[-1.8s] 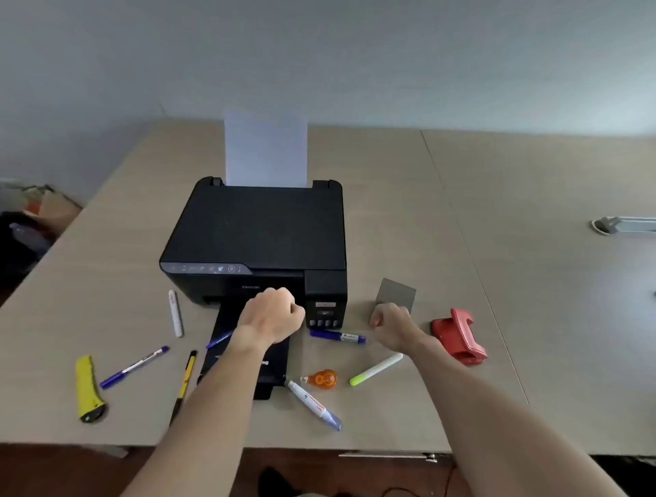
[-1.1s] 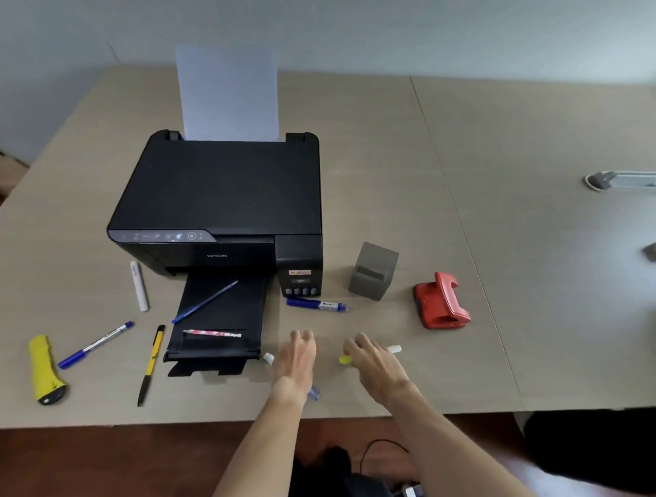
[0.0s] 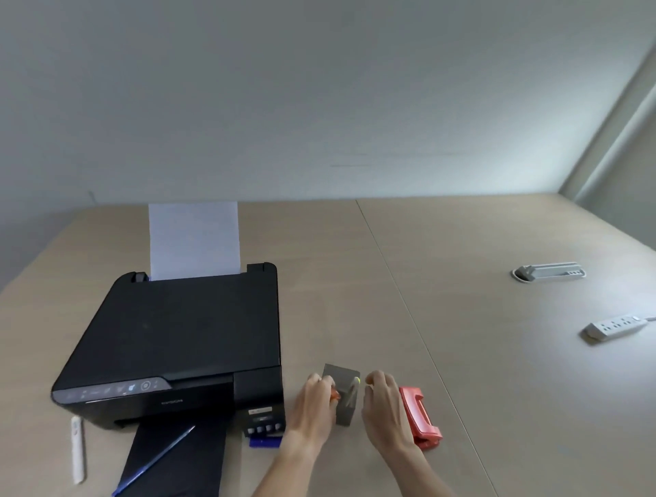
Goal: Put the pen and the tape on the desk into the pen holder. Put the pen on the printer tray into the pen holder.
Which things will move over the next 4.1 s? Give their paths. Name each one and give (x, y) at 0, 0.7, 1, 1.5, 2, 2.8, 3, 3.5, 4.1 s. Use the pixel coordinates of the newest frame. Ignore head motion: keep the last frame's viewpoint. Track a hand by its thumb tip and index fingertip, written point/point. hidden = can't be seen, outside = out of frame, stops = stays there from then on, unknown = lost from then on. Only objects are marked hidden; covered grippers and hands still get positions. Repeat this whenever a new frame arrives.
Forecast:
orange correction tape: (334, 395) (322, 401) stops
thick blue marker: (269, 443) (269, 443) (269, 443) (277, 466) (342, 395) (336, 388) stops
white and blue correction pen: outside outside outside outside (287, 443) (307, 408) (311, 400) stops
left hand: (330, 395)/(333, 396) (308, 418)/(321, 405) (254, 481)/(274, 464) outside (268, 442)/(283, 436) (309, 391)/(315, 383) (301, 403)/(307, 401) outside outside/(129, 488)
right hand: (371, 389)/(366, 388) (339, 442)/(336, 439) (312, 451)/(304, 428) (314, 482)/(305, 458) (368, 419)/(360, 413) (365, 420)/(363, 429) (359, 434)/(358, 445) (241, 451)/(241, 456) (195, 468)/(173, 451)

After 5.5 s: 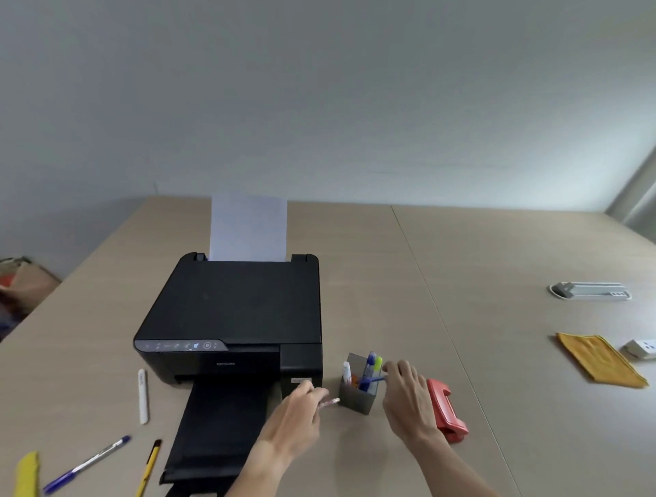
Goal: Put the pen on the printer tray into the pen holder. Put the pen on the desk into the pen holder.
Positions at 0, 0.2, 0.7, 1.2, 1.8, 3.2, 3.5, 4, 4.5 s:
pink patterned pencil: (327, 404) (348, 386) hidden hidden hidden hidden hidden hidden hidden
white pen with blue cap: (87, 464) (87, 464) (87, 464) (87, 464) (87, 464) (297, 412) (357, 387) (351, 369) (348, 374)
yellow and black pen: (147, 474) (147, 474) (147, 474) (147, 474) (121, 490) (322, 384) (384, 374) (378, 380) (374, 390)
left hand: (316, 404)/(329, 395) (344, 383)/(348, 385) (355, 365)/(369, 362) (249, 436)/(256, 437) outside (280, 403)/(289, 408) (352, 370)/(357, 376) (347, 361)/(356, 359) (342, 377)/(356, 370)
right hand: (398, 398)/(385, 382) (401, 395)/(386, 370) (432, 409)/(423, 400) (316, 419)/(313, 429) outside (323, 391)/(313, 381) (390, 367)/(384, 360) (390, 372)/(385, 373) (395, 426)/(395, 430)

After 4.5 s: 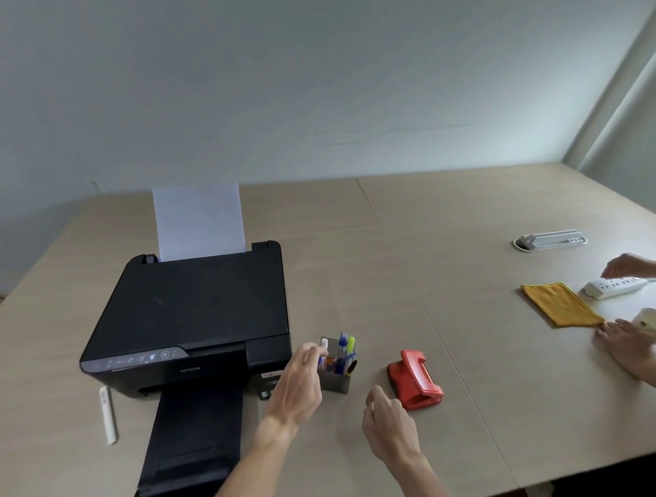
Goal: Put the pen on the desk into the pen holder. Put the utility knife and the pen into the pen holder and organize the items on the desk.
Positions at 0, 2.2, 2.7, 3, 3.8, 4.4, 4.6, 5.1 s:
white highlighter with yellow-green cap: (351, 346) (351, 346) (351, 346) (351, 346) (351, 346) (349, 341) (346, 330) (332, 298)
white pen with blue cap: (322, 359) hidden (323, 361) (323, 361) (326, 355) (328, 351) (326, 344) (317, 309)
yellow and black pen: (350, 370) (350, 370) (350, 370) (350, 370) (350, 370) (357, 375) (357, 361) (344, 322)
yellow utility knife: hidden hidden hidden (316, 339) (337, 349) (345, 349) (344, 340) (334, 301)
slim white pen: (108, 414) hidden hidden (361, 352) (358, 355) hidden hidden hidden
gray pen holder: (335, 369) (335, 369) (335, 369) (335, 369) (335, 369) (348, 375) (345, 364) (331, 324)
red hole punch: (415, 380) (415, 380) (415, 380) (415, 380) (415, 380) (408, 379) (409, 378) (398, 355)

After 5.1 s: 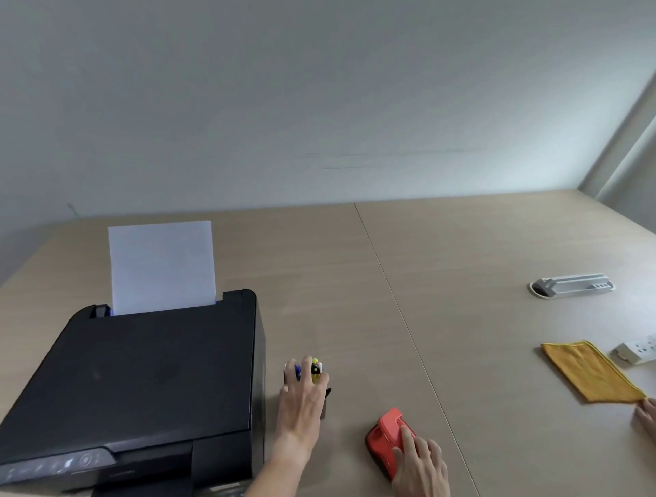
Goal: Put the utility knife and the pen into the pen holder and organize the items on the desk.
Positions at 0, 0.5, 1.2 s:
white highlighter with yellow-green cap: (315, 363) (304, 327) (301, 315)
white pen with blue cap: (298, 371) (289, 337) (287, 326)
yellow utility knife: (315, 372) (303, 332) (299, 320)
gray pen holder: (313, 396) (298, 359) (295, 346)
red hole punch: (393, 442) (354, 375) (339, 352)
left hand: (305, 410)/(319, 372) (295, 365)/(306, 336) (289, 352)/(301, 319)
right hand: (403, 432)/(401, 435) (357, 375)/(358, 357) (349, 342)/(337, 330)

